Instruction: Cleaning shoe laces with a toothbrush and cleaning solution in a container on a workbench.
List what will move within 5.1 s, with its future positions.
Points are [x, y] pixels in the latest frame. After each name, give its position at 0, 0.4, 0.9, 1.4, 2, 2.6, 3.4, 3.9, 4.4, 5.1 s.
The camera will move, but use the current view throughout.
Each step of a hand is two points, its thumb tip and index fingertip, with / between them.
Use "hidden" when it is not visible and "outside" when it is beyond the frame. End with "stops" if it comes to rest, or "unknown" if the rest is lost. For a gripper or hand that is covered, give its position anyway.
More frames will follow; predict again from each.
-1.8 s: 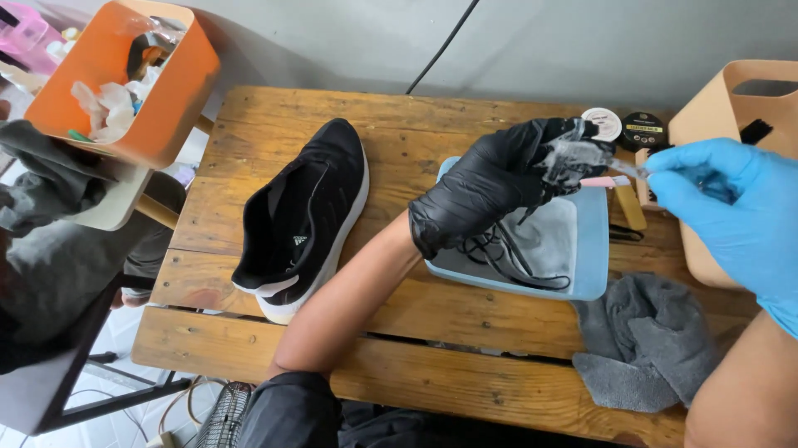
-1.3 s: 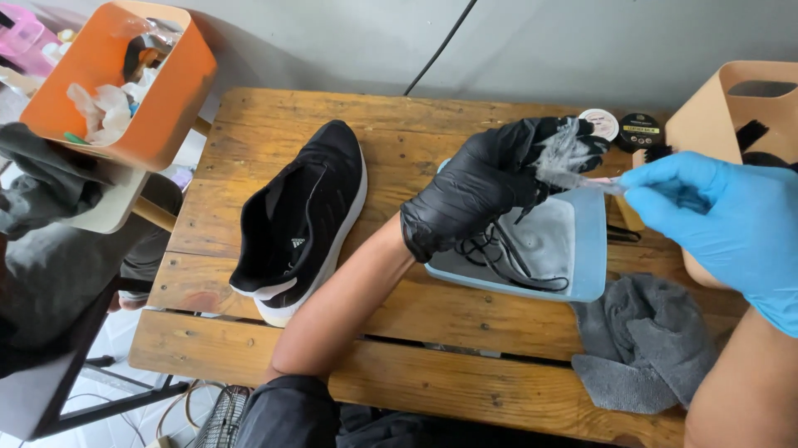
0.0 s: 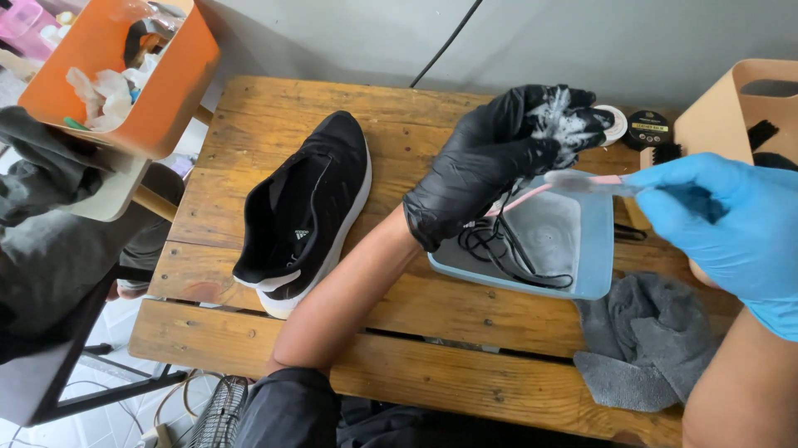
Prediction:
clear toothbrush: [626, 187] [644, 158] [643, 163] [682, 132] [586, 177] [659, 157] [637, 162] [623, 186] [647, 159] [542, 226]
black shoelace: [549, 154] [567, 176] [567, 174] [572, 172] [566, 180] [569, 180] [557, 180] [561, 181] [564, 178] [552, 164]
left hand: [563, 147]/[579, 101] [579, 184]/[598, 130] [577, 182]/[596, 132] [574, 184]/[601, 137] [572, 165]/[593, 138] [582, 190]/[598, 142] [571, 192]/[592, 138] [578, 190]/[600, 146] [573, 191]/[594, 138] [547, 155]/[573, 119]
right hand: [645, 190]/[639, 175] [665, 171]/[659, 156] [660, 167]/[662, 151] [661, 147]/[662, 160] [570, 187]/[584, 190] [669, 181]/[666, 166] [648, 169]/[653, 182] [649, 170]/[653, 177] [652, 178]/[649, 184] [585, 238]/[578, 249]

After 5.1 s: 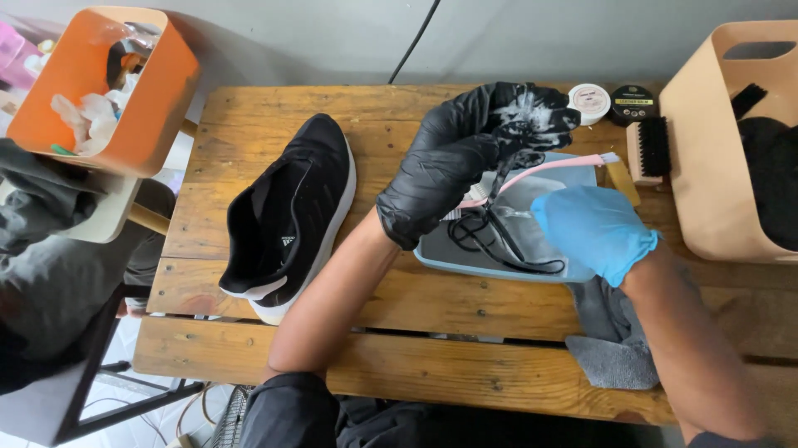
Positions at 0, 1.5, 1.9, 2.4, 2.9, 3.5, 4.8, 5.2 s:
clear toothbrush: [526, 214] [613, 141] [615, 135] [595, 170] [611, 137] [605, 146] [580, 164] [588, 180]
left hand: [510, 144]/[530, 105] [539, 162]/[547, 117] [541, 163]/[551, 116] [536, 165]/[546, 112] [539, 160]/[549, 115] [543, 158]/[550, 109] [513, 128]/[527, 94] [512, 128]/[536, 96]
right hand: [569, 223]/[563, 234] [635, 154]/[618, 139] [635, 154]/[625, 137] [630, 153]/[614, 141] [627, 147]/[609, 143] [632, 145]/[623, 134] [608, 166]/[610, 178] [612, 184]/[601, 177]

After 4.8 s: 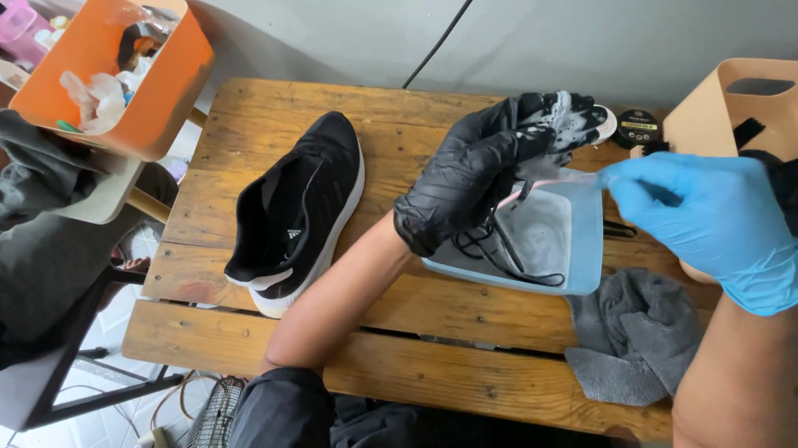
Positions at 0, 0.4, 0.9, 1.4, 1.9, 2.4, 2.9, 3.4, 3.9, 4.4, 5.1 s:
clear toothbrush: [595, 179] [600, 195] [624, 134] [562, 182] [616, 188] [625, 165] [636, 217] [611, 196] [621, 178] [632, 160] [615, 182]
black shoelace: [540, 154] [537, 161] [566, 170] [549, 178] [553, 189] [547, 182] [521, 159] [526, 163] [541, 180] stops
left hand: [537, 140]/[551, 108] [535, 140]/[560, 112] [573, 176]/[602, 130] [562, 173]/[570, 123] [570, 195]/[583, 144] [567, 184]/[581, 138] [535, 156]/[557, 113] [540, 175]/[558, 126] [560, 189]/[575, 149] [555, 186]/[571, 151] [561, 180]/[579, 143]
right hand: [622, 183]/[624, 194] [625, 201]/[613, 193] [598, 148]/[603, 151] [564, 202]/[565, 188] [640, 185]/[630, 176] [636, 182]/[627, 180] [665, 231]/[665, 245] [640, 202]/[633, 201] [657, 177]/[648, 160] [652, 176]/[645, 159] [650, 169]/[647, 163]

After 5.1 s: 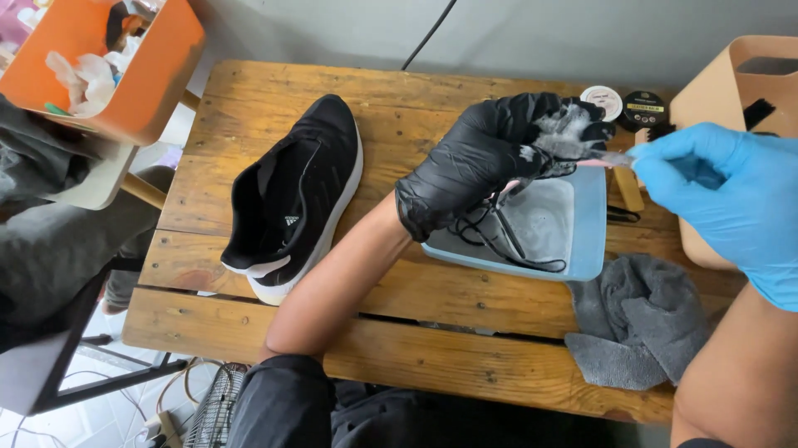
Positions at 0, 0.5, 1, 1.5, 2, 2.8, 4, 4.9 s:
clear toothbrush: [622, 159] [643, 131] [636, 134] [607, 121] [568, 156] [636, 162] [645, 139] [628, 148]
black shoelace: [546, 158] [548, 150] [549, 150] [568, 161] [553, 150] [560, 174] [547, 156] [548, 151]
left hand: [568, 157]/[588, 116] [567, 156]/[580, 121] [568, 160]/[583, 111] [585, 168]/[595, 114] [551, 131]/[570, 104] [582, 176]/[589, 118] [557, 168]/[579, 98] [555, 165]/[576, 100]
right hand: [660, 145]/[656, 139] [658, 145]/[661, 138] [662, 136]/[665, 129] [589, 143]/[598, 137] [566, 177]/[575, 168] [667, 160]/[656, 157] [665, 145]/[664, 139] [670, 130]/[662, 140]

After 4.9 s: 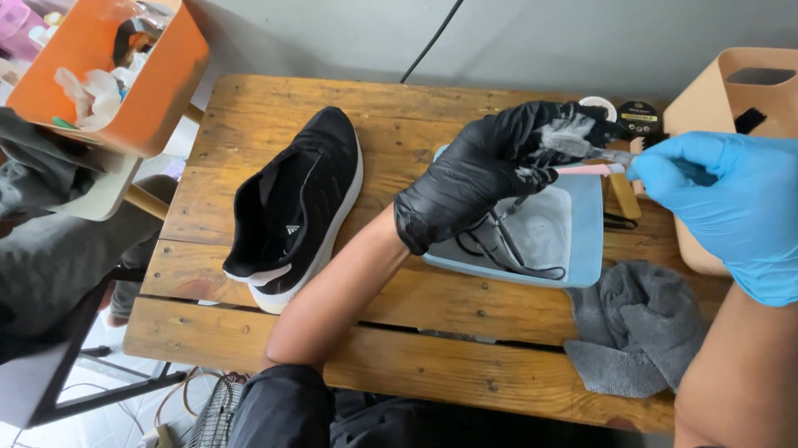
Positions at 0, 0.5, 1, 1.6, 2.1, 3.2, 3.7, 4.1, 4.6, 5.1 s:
clear toothbrush: [623, 159] [649, 126] [611, 157] [627, 133] [568, 166] [629, 154] [631, 155] [629, 149] [611, 158] [612, 145]
black shoelace: [545, 162] [549, 149] [540, 148] [562, 164] [551, 161] [559, 169] [566, 167] [560, 166] [547, 158] [541, 149]
left hand: [552, 175]/[571, 113] [554, 176]/[572, 109] [551, 166]/[574, 110] [569, 182]/[585, 113] [550, 143]/[570, 117] [588, 183]/[601, 131] [588, 180]/[599, 134] [573, 175]/[592, 132] [574, 162]/[593, 118] [561, 169]/[577, 111]
right hand: [663, 142]/[656, 152] [661, 142]/[656, 149] [643, 148]/[645, 157] [617, 133]/[617, 147] [557, 183]/[565, 169] [652, 163]/[664, 153] [660, 158]/[668, 159] [656, 154]/[659, 162] [645, 153]/[642, 165] [639, 154]/[640, 166]

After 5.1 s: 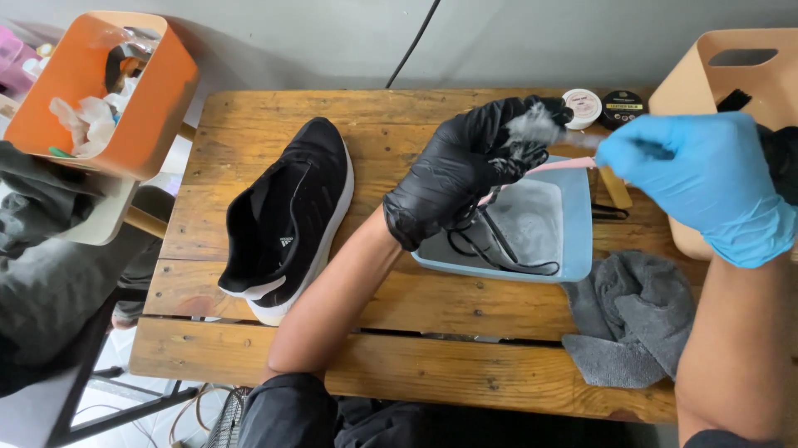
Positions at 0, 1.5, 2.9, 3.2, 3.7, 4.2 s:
clear toothbrush: [589, 142] [586, 161] [524, 227] [534, 217] [523, 226] [529, 213]
black shoelace: [515, 152] [516, 157] [487, 233] [486, 224] stops
left hand: [536, 170]/[546, 113] [530, 173]/[548, 112] [486, 224]/[504, 192] [488, 226]/[504, 193] [491, 215]/[506, 197] [485, 216]/[499, 197]
right hand: [615, 149]/[618, 160] [612, 162]/[605, 176] [536, 235]/[534, 222] [540, 227]/[540, 219] [539, 224]/[540, 219] [534, 223]/[534, 216]

